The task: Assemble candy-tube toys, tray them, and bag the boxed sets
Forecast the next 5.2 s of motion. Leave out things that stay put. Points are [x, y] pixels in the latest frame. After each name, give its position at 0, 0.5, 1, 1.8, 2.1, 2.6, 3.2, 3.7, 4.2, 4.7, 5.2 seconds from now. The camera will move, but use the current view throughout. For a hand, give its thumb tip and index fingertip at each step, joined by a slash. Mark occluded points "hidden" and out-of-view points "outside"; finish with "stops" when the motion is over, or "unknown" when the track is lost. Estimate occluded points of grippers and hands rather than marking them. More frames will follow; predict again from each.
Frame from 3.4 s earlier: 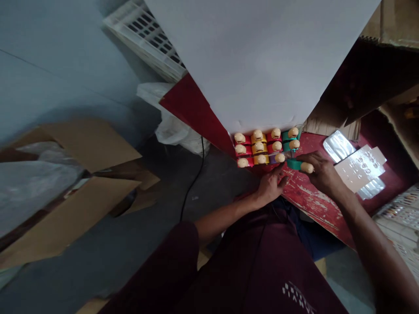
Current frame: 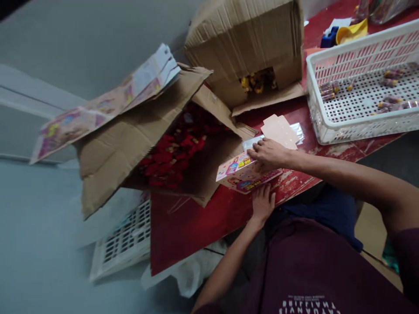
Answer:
pink printed display box of candy toys: [250, 173] [247, 163] [250, 161] [257, 153] [253, 153] [250, 164] [230, 190] [174, 244] [246, 193] [261, 185] [257, 184]
clear plastic bag: hidden hidden hidden hidden hidden hidden hidden hidden [259, 143] [259, 143] [241, 129]
left hand: [272, 193]/[270, 184] [275, 183]/[271, 173] [261, 176]/[243, 177] [265, 168]/[248, 169] [228, 157]/[224, 150] [240, 162]/[225, 148] [245, 192]/[227, 173] [180, 233]/[153, 233] [258, 204]/[251, 176] [272, 198]/[266, 167] [271, 190]/[260, 163]
right hand: [260, 169]/[252, 151] [258, 167]/[253, 149] [262, 165]/[255, 148] [271, 163]/[251, 149] [269, 169]/[255, 148] [264, 171]/[255, 159] [295, 161]/[300, 165] [283, 159]/[284, 161] [262, 141]/[265, 135] [261, 142]/[263, 137] [244, 113]/[248, 117]

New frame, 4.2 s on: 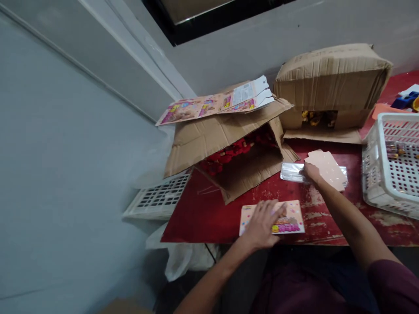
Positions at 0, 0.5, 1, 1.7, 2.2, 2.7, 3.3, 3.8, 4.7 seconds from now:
pink printed display box of candy toys: [272, 218] [291, 219] [290, 217] [291, 221] stops
clear plastic bag: [296, 172] [295, 172] [290, 157] [383, 186] [406, 244] outside [409, 265] [404, 234] [411, 245]
left hand: [280, 237]/[285, 205] [298, 239]/[305, 205] [305, 234]/[301, 199] [353, 165]/[340, 169] [417, 222]/[407, 201] outside outside/[401, 234] [392, 213]/[359, 222] outside/[410, 209]
right hand: [300, 172]/[304, 168] [298, 172]/[301, 168] [299, 146]/[301, 149] outside outside outside outside outside outside

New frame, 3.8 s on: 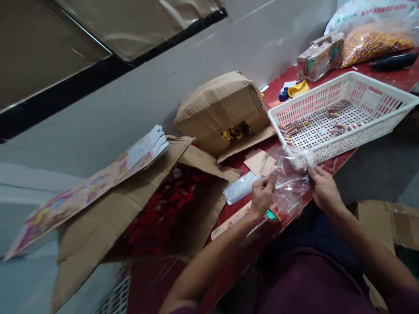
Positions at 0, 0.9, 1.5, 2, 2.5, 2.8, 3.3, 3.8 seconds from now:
clear plastic bag: [290, 179] [295, 183] [272, 187] [251, 185] [236, 183] [239, 200] [239, 210] [252, 208]
left hand: [275, 172]/[272, 190] [290, 158]/[287, 162] [233, 184]/[245, 183] unknown
right hand: [306, 165]/[302, 169] [308, 175]/[309, 157] [296, 170]/[290, 164] unknown

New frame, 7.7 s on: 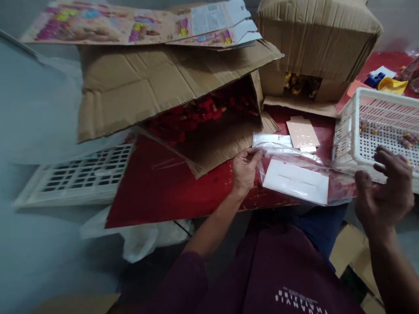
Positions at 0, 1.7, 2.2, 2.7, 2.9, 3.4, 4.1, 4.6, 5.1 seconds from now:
clear plastic bag: [298, 177] [295, 173] [301, 177] [297, 177] [300, 177] [298, 178] [299, 183] [295, 187] [294, 180]
left hand: [263, 151]/[260, 150] [255, 141]/[253, 143] [264, 149]/[256, 144] [265, 151]/[263, 149] [262, 149]/[262, 149] [256, 153]/[257, 151] [238, 167]/[252, 180] [260, 203]/[254, 190] [252, 185]/[244, 175]

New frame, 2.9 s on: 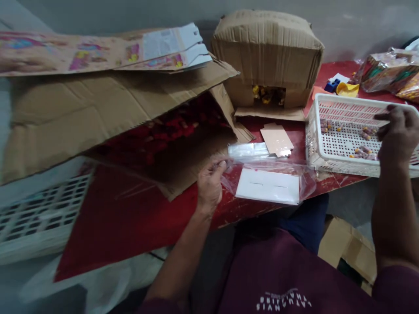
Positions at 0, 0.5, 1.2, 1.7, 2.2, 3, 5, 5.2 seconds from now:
pink printed display box of candy toys: [268, 187] [268, 187] [270, 187] [269, 189] [268, 184] [271, 176] [73, 246] [78, 242]
clear plastic bag: [268, 181] [268, 183] [270, 187] [270, 192] [268, 185] [272, 176] [61, 254] [68, 249]
pink printed folding carton blank: [95, 50] [95, 50] [95, 50] [95, 50] [95, 50] [95, 50] [59, 26] [26, 11]
left hand: [225, 161]/[226, 160] [220, 165]/[222, 163] [199, 183]/[219, 192] [231, 215]/[226, 202] [224, 197]/[215, 188] [247, 183]/[239, 169] [60, 273]/[42, 275] unknown
right hand: [382, 115]/[371, 114] [321, 176]/[316, 174] [321, 198]/[314, 195] [308, 202]/[310, 198] [308, 195]/[314, 190] [286, 183]/[296, 171] [194, 65]/[196, 65] [165, 34]/[174, 38]

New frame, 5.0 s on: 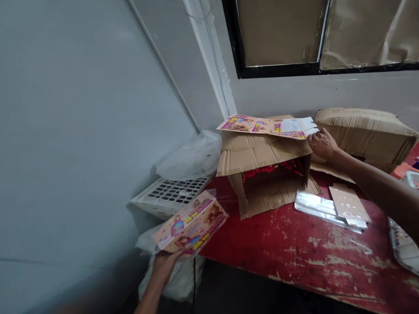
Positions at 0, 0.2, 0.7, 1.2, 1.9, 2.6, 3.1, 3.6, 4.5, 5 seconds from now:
pink printed display box of candy toys: [193, 227] [199, 227] [220, 227] stops
clear plastic bag: [188, 229] [195, 228] [218, 225] stops
pink printed folding carton blank: [268, 126] [267, 123] [337, 168] outside [368, 291] [375, 299] outside outside outside [343, 299]
right hand: [312, 142]/[310, 141] [310, 130]/[309, 131] unknown

